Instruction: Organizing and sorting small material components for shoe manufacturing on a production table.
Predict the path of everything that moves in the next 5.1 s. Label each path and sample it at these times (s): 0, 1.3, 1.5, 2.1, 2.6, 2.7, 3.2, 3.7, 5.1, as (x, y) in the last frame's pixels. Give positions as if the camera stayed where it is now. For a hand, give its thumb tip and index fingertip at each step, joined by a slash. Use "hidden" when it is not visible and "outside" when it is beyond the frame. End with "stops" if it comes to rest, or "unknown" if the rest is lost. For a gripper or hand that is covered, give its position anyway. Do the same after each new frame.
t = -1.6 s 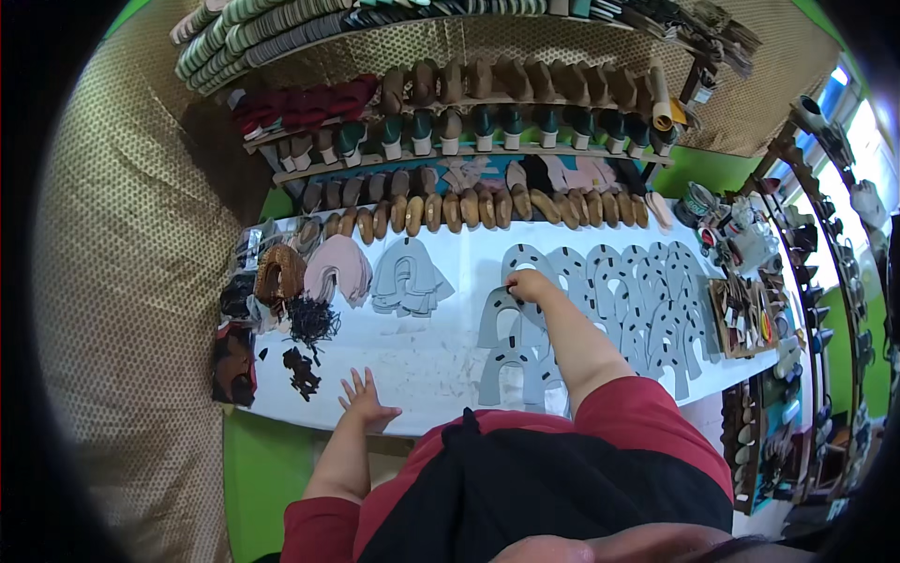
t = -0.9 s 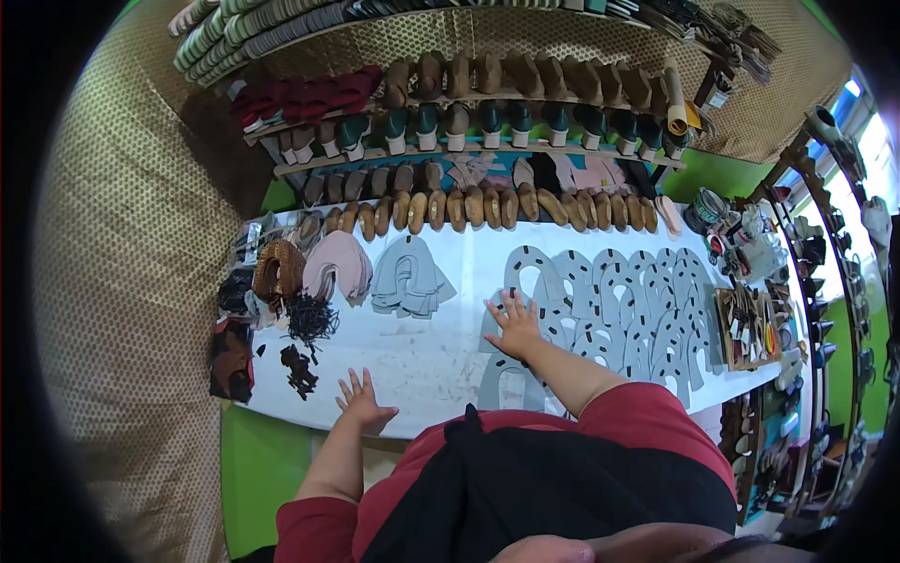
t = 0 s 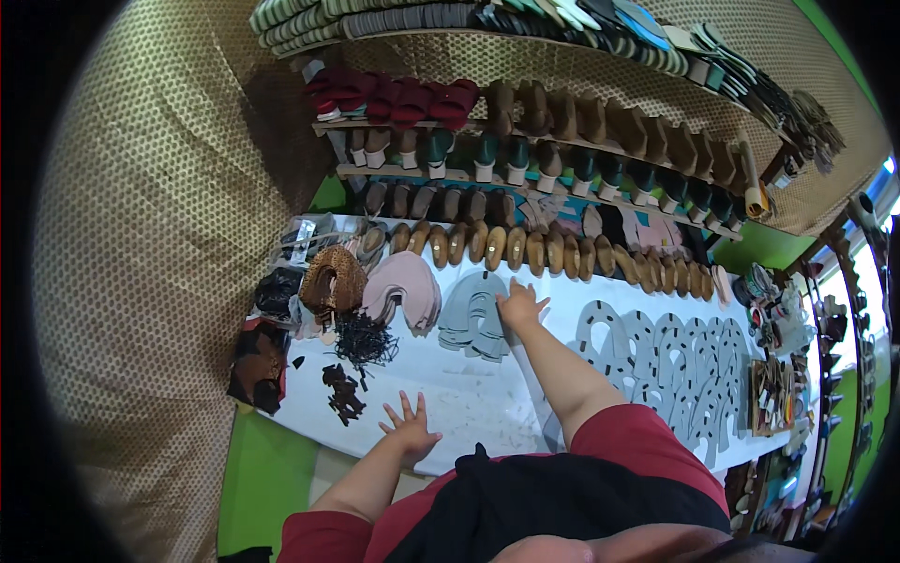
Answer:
gray U-shaped shoe upper: (478, 291) (461, 310) (471, 294) (465, 295) (469, 300) (469, 309) (518, 403) (489, 388) (449, 412)
right hand: (496, 297)/(512, 278) (484, 306)/(484, 301) (497, 311)/(504, 297) (480, 307)/(480, 297) (489, 315)/(489, 310) (494, 327)/(495, 322) (527, 386)/(519, 379) (438, 390)/(440, 360) (393, 397)/(396, 393)

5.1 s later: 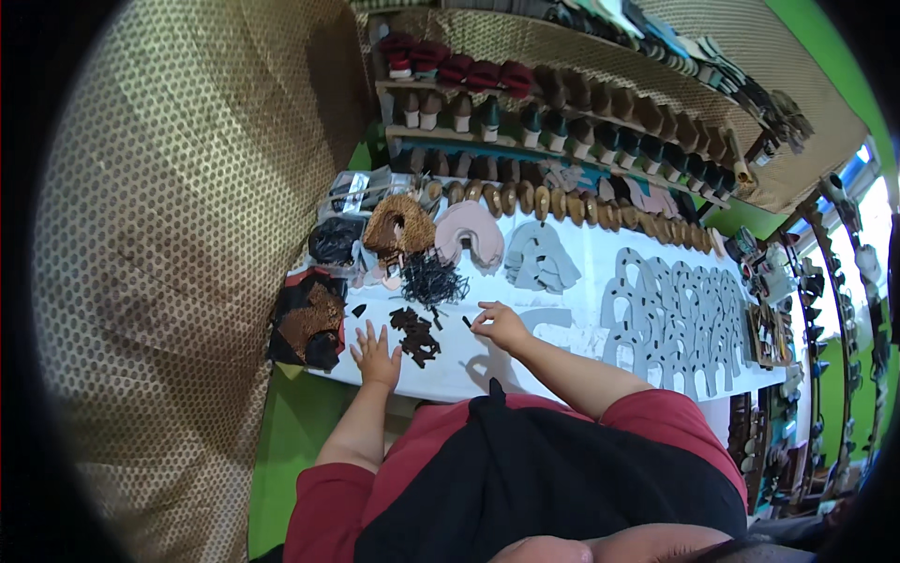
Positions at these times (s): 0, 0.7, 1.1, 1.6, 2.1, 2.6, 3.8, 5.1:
gray U-shaped shoe upper: (540, 318) (540, 318) (540, 318) (540, 318) (514, 333) (509, 340) (527, 340) (521, 333)
small black strip: (467, 322) (538, 324) (551, 319) (539, 338) (513, 330) (513, 330) hidden (517, 329)
left hand: (401, 349)/(385, 326) (524, 321)/(528, 317) (542, 318)/(537, 315) (535, 331)/(524, 316) (514, 359)/(500, 335) (520, 364)/(507, 340) (519, 334)/(516, 332) (504, 340)/(501, 339)
right hand: (474, 330)/(474, 327) (547, 334)/(544, 326) (563, 317)/(562, 308) (565, 320)/(566, 314) (537, 324)/(536, 321) (519, 326)/(519, 323) (540, 339)/(528, 329) (540, 334)/(531, 321)

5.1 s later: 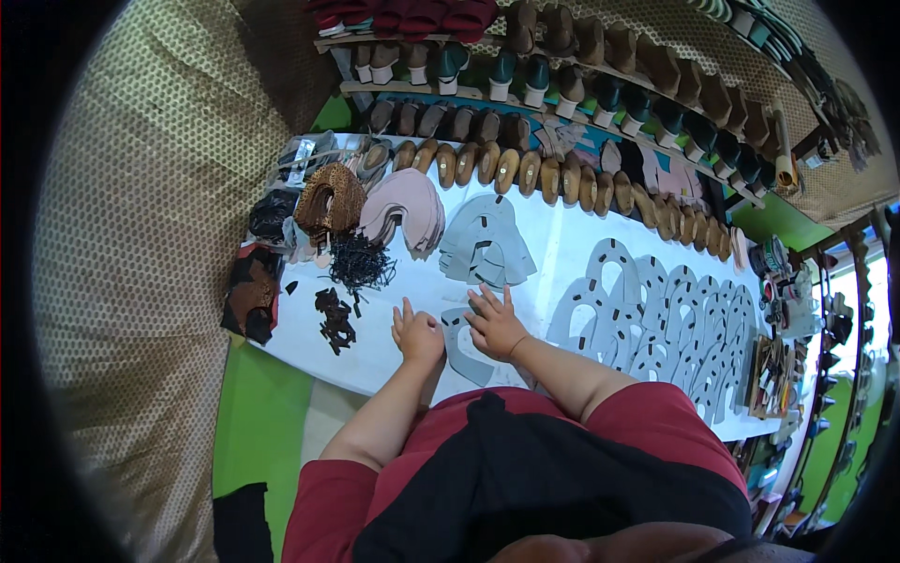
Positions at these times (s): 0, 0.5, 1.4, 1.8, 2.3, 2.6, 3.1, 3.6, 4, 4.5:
small black strip: hidden hidden hidden hidden hidden (376, 319) (405, 333) (445, 356) hidden hidden
left hand: (437, 330)/(436, 328) (459, 352)/(456, 317) (339, 341)/(320, 308) (338, 342)/(324, 312) (339, 342)/(328, 314) (339, 341)/(329, 313) (401, 343)/(402, 337) (439, 357)/(441, 349) (433, 345)/(435, 314) (433, 347)/(433, 311)
right hand: (475, 333)/(468, 315) (473, 331)/(473, 303) (373, 333)/(370, 325) (362, 326)/(362, 316) (360, 330)/(363, 320) (375, 316)/(383, 315) (408, 327)/(406, 330) (450, 363)/(454, 360) (461, 345)/(462, 344) (451, 359)/(455, 345)

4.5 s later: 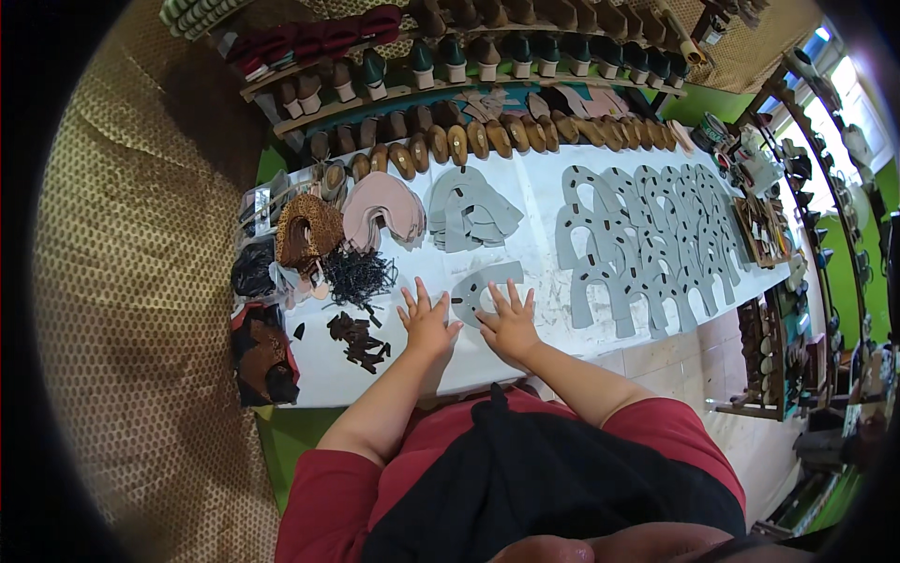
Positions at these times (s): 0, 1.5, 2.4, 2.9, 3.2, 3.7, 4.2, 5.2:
left hand: (460, 327)/(445, 295) (464, 309)/(465, 308) (486, 332)/(476, 295) (399, 349)/(376, 316) (357, 368)/(331, 343) (358, 370)/(338, 341) stops
right hand: (483, 329)/(480, 315) (486, 335)/(483, 316) (487, 330)/(489, 299) (483, 339)/(477, 306) (478, 326)/(476, 296) (423, 330)/(419, 323) (400, 348)/(395, 345) (485, 289)/(482, 290)

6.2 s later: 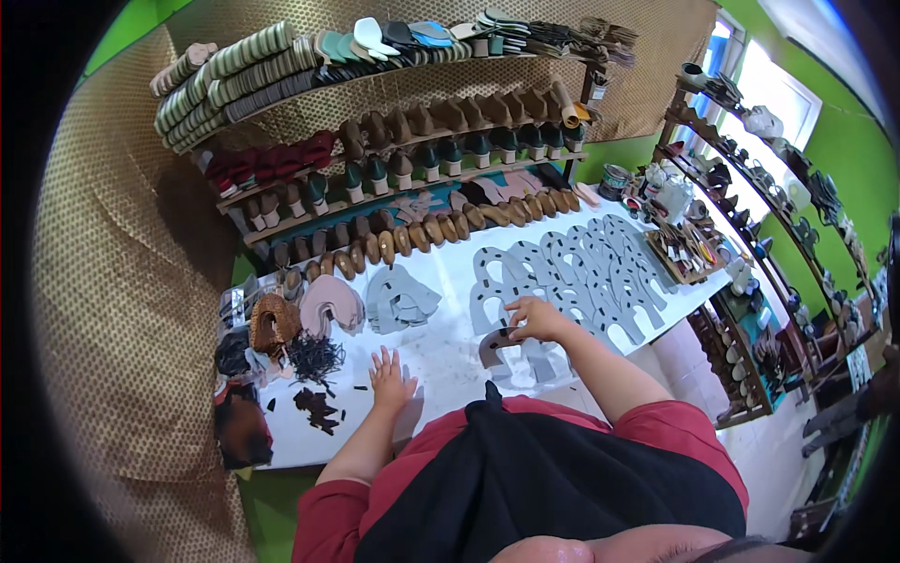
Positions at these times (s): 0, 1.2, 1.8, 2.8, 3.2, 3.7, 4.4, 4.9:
gray U-shaped shoe upper: (494, 346) (457, 270) stops
gray U-shaped shoe upper: (391, 284) (391, 284) (391, 284) (395, 304) (436, 349) (432, 359) (431, 349) (410, 361)
left hand: (414, 381)/(393, 351) (421, 388)/(399, 365) (420, 387)/(399, 365) (418, 382)/(397, 362) (435, 373)/(390, 350) (425, 370)/(419, 376) (342, 390)/(323, 373) (312, 430)/(292, 411)
right hand: (514, 339)/(514, 333) (466, 271)/(468, 266) unknown

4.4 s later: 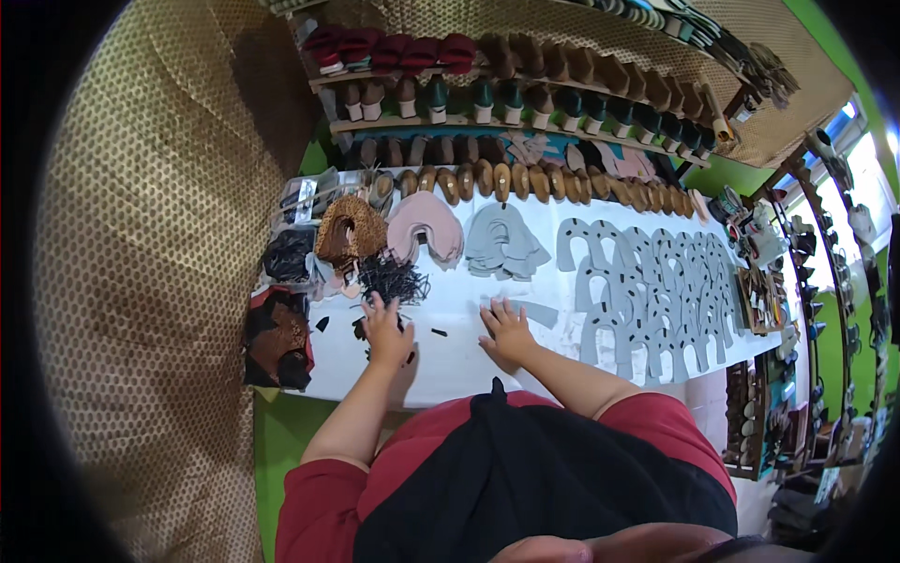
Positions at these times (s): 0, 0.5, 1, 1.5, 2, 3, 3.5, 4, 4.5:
gray U-shaped shoe upper: (527, 311) (502, 317) (505, 316) (505, 316) (505, 316) (498, 321) (507, 319) (515, 323) (507, 319)
small black strip: (439, 332) (439, 332) (439, 332) (439, 332) (439, 334) (508, 315) stops
left hand: (412, 326)/(396, 301) (362, 360)/(344, 333) unknown
right hand: (482, 340)/(485, 308) (502, 345)/(520, 310) (532, 363)/(536, 355) (453, 336)/(453, 332) (449, 337)/(448, 333) (510, 313)/(511, 310) (509, 318)/(507, 313) (519, 336)/(508, 316) (514, 322)/(509, 318)

